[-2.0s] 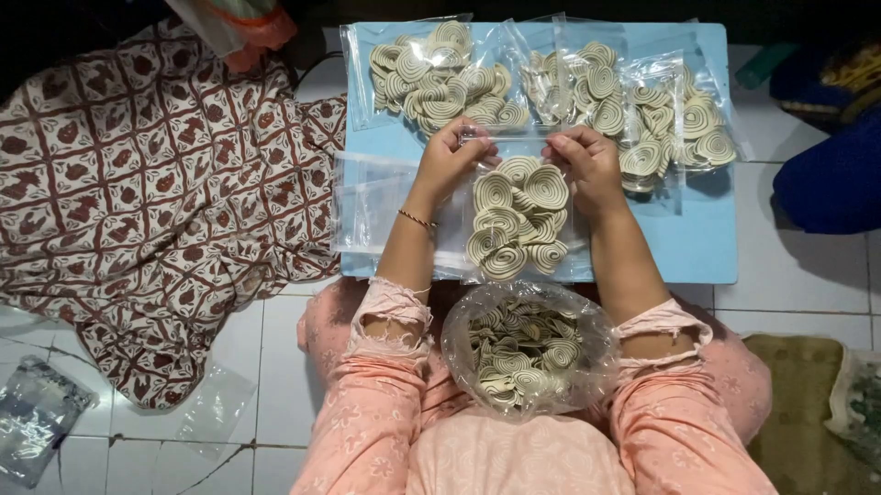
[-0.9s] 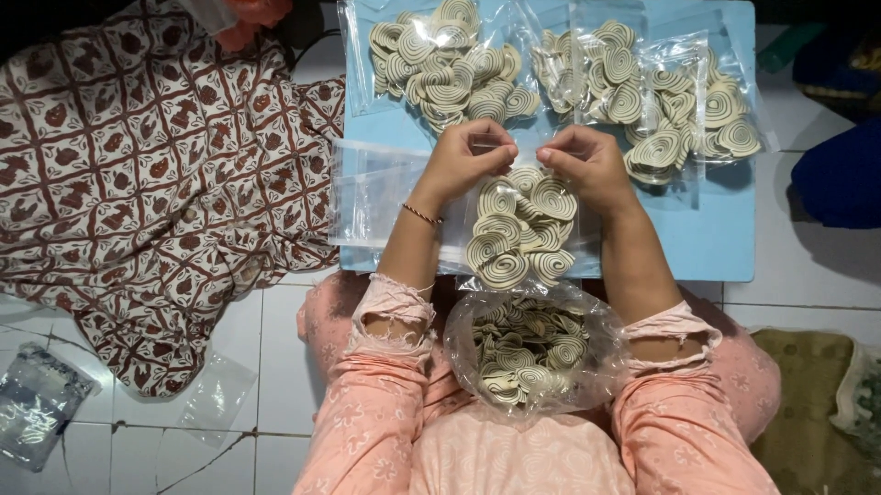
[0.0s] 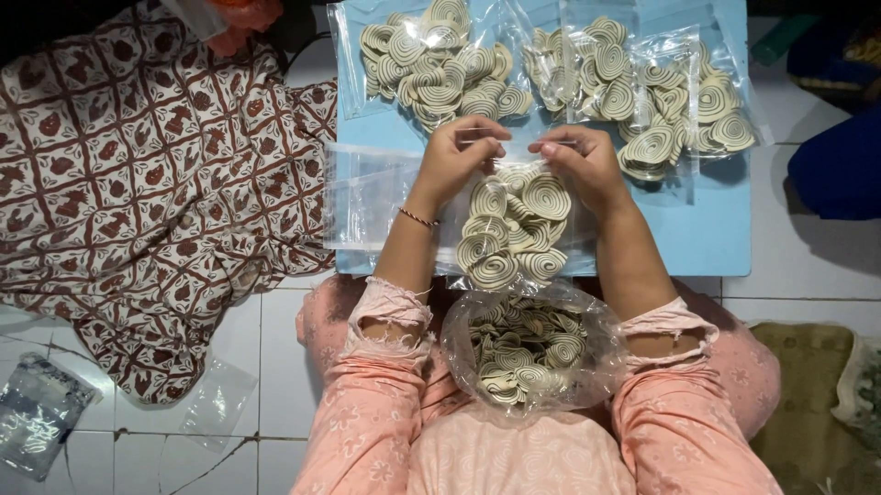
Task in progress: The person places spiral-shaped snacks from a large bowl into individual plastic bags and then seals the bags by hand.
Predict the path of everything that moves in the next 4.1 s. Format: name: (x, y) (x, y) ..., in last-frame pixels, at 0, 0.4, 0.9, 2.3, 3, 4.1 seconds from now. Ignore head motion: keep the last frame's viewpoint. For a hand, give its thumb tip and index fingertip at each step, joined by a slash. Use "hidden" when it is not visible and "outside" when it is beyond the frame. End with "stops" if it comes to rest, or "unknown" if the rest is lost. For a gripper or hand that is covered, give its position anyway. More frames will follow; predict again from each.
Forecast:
clear bag filled with spiral snacks: (513, 221) (510, 184) (548, 83) (553, 72) stops
left hand: (498, 142)/(505, 134) (468, 112)/(469, 93) (423, 88)/(458, 75) (434, 92)/(454, 76) (438, 94)/(457, 78) (497, 119)/(510, 109)
right hand: (538, 150)/(533, 147) (541, 157)/(537, 159) (604, 103)/(602, 99) (609, 175)/(605, 166) (613, 212)/(621, 213) (680, 211)/(695, 207)

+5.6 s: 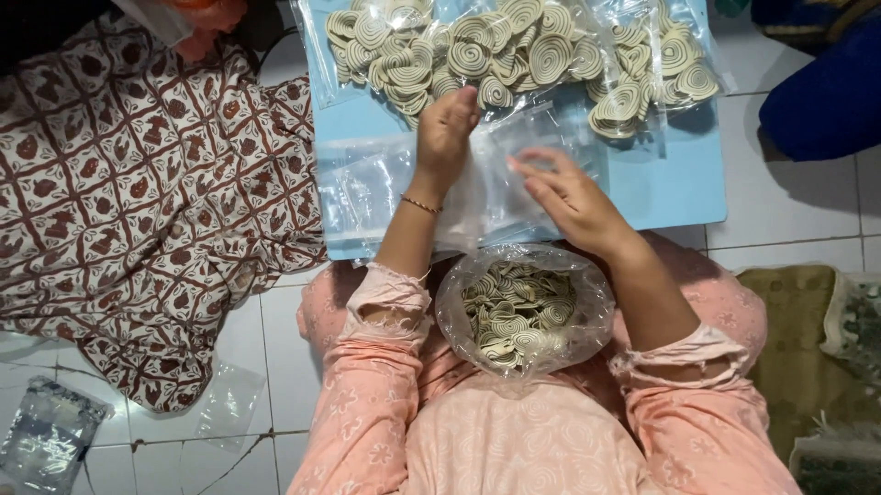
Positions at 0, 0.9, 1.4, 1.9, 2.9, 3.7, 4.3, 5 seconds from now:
clear zip plastic bag: (516, 165) (547, 153) (542, 156) (540, 156) (541, 161) (689, 210) (641, 190) (527, 199)
left hand: (470, 96)/(468, 132) (515, 117)/(496, 135) (515, 116)/(489, 138) (514, 112)/(492, 135) (519, 121)/(503, 132) (540, 142)/(532, 115) (526, 208)/(537, 194) (514, 239)/(521, 231)
right hand: (528, 182)/(509, 164) (551, 219)/(529, 219) (585, 173)/(598, 162) (566, 186)/(575, 179) (592, 179)/(598, 184) (800, 223)/(799, 214) (741, 203)/(740, 198) (526, 265)/(533, 247)

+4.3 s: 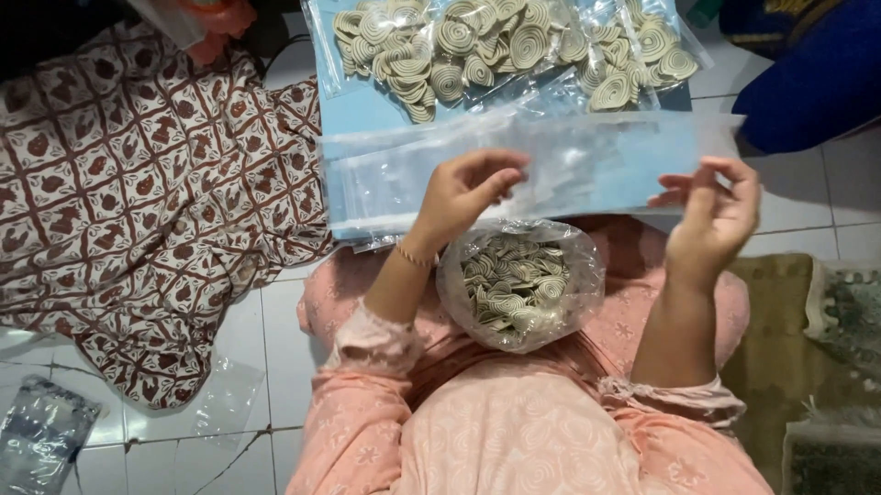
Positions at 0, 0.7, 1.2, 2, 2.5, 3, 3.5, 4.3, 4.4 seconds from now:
clear zip plastic bag: (619, 162) (516, 170) (521, 175) (521, 177) (529, 167) (522, 169) (524, 166) (519, 167) (515, 168)
left hand: (515, 176)/(526, 165) (506, 208)/(511, 201) (519, 221)/(519, 215) (517, 232)/(519, 233) (513, 244)/(506, 221) (487, 204)/(463, 173) (467, 182)/(448, 167) (457, 184)/(438, 175) (459, 183)/(444, 180)
right hand: (708, 168)/(708, 164) (517, 229)/(522, 211) (530, 226)/(530, 220) (532, 221)/(536, 218) (554, 221)/(550, 203) (570, 214)/(570, 200) (565, 192)/(581, 187) (585, 189)/(574, 174) (598, 191)/(571, 166)

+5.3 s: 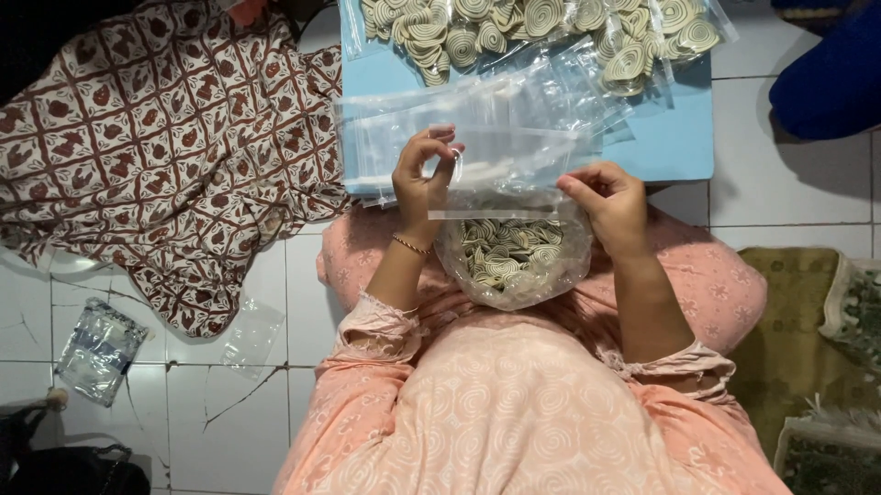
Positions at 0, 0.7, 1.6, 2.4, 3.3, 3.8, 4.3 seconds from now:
clear zip plastic bag: (509, 168) (513, 155) (528, 139) (540, 142) (518, 194) (475, 206) (467, 215)
left hand: (460, 148)/(451, 157) (428, 136)/(441, 105) (474, 141)/(460, 112) (521, 156)/(503, 109) (556, 266)/(588, 159) (527, 263)/(551, 166) (519, 254)/(521, 153)
right hand: (558, 179)/(565, 173) (562, 173)/(565, 174) (583, 186)/(561, 174) (587, 188)/(566, 168) (561, 219)/(548, 191) (543, 213)/(524, 196) (573, 199)/(560, 191)

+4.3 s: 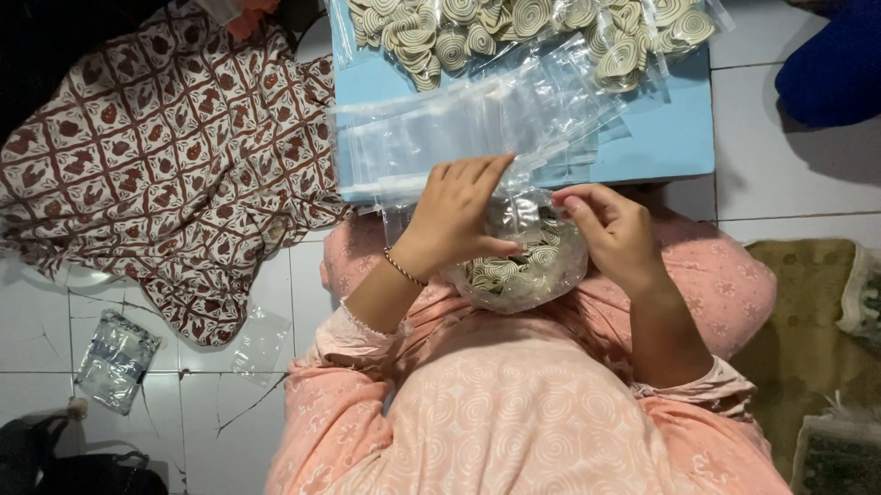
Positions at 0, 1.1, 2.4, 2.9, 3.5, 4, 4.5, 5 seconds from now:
clear zip plastic bag: (461, 220) (443, 218) (448, 216) (475, 224) (510, 243) (509, 243) (515, 238) (473, 237)
left hand: (515, 257)/(513, 156) (497, 250)/(484, 162) (495, 261)/(480, 159) (527, 267)/(522, 165) (503, 208)/(504, 203) (502, 209)/(502, 202) (484, 203)/(486, 194) (457, 198)/(458, 188)
right hand: (566, 201)/(553, 193) (511, 253)/(515, 254) (526, 212)/(533, 187) (528, 227)/(523, 196) (550, 197)/(547, 190) (544, 198)/(545, 193) (587, 184)/(578, 174) (524, 269)/(521, 259)

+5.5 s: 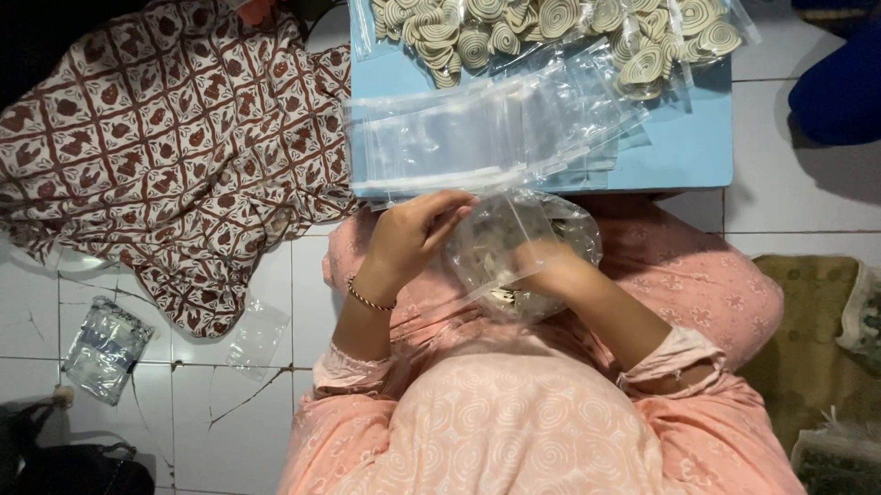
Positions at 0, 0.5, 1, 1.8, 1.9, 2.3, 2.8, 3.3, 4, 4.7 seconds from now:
clear zip plastic bag: (493, 250) (505, 257) (518, 262) (514, 263) (514, 264) (519, 265) (526, 268) (526, 270) (532, 273) (534, 271)
small bunch of spiral snacks: hidden (593, 225) (588, 237) (581, 231) (590, 230) (586, 237) (571, 242) (551, 241) (549, 252) (547, 247)
left hand: (466, 212)/(471, 202) (476, 212)/(483, 204) (482, 223)/(494, 217) (483, 225)/(493, 222) (485, 227)/(496, 221) (486, 226)/(496, 221) (497, 233)/(506, 227) (524, 249)/(515, 237) (535, 227)/(537, 223) (548, 228)/(550, 221)
right hand: (519, 289)/(524, 277) (608, 217)/(608, 205) (596, 216)/(591, 208) (585, 253)/(584, 223) (601, 229)/(607, 210) (605, 226)/(612, 210) (592, 238)/(592, 218) (572, 243)/(570, 223) (569, 247)/(564, 234) (554, 255)/(559, 232)

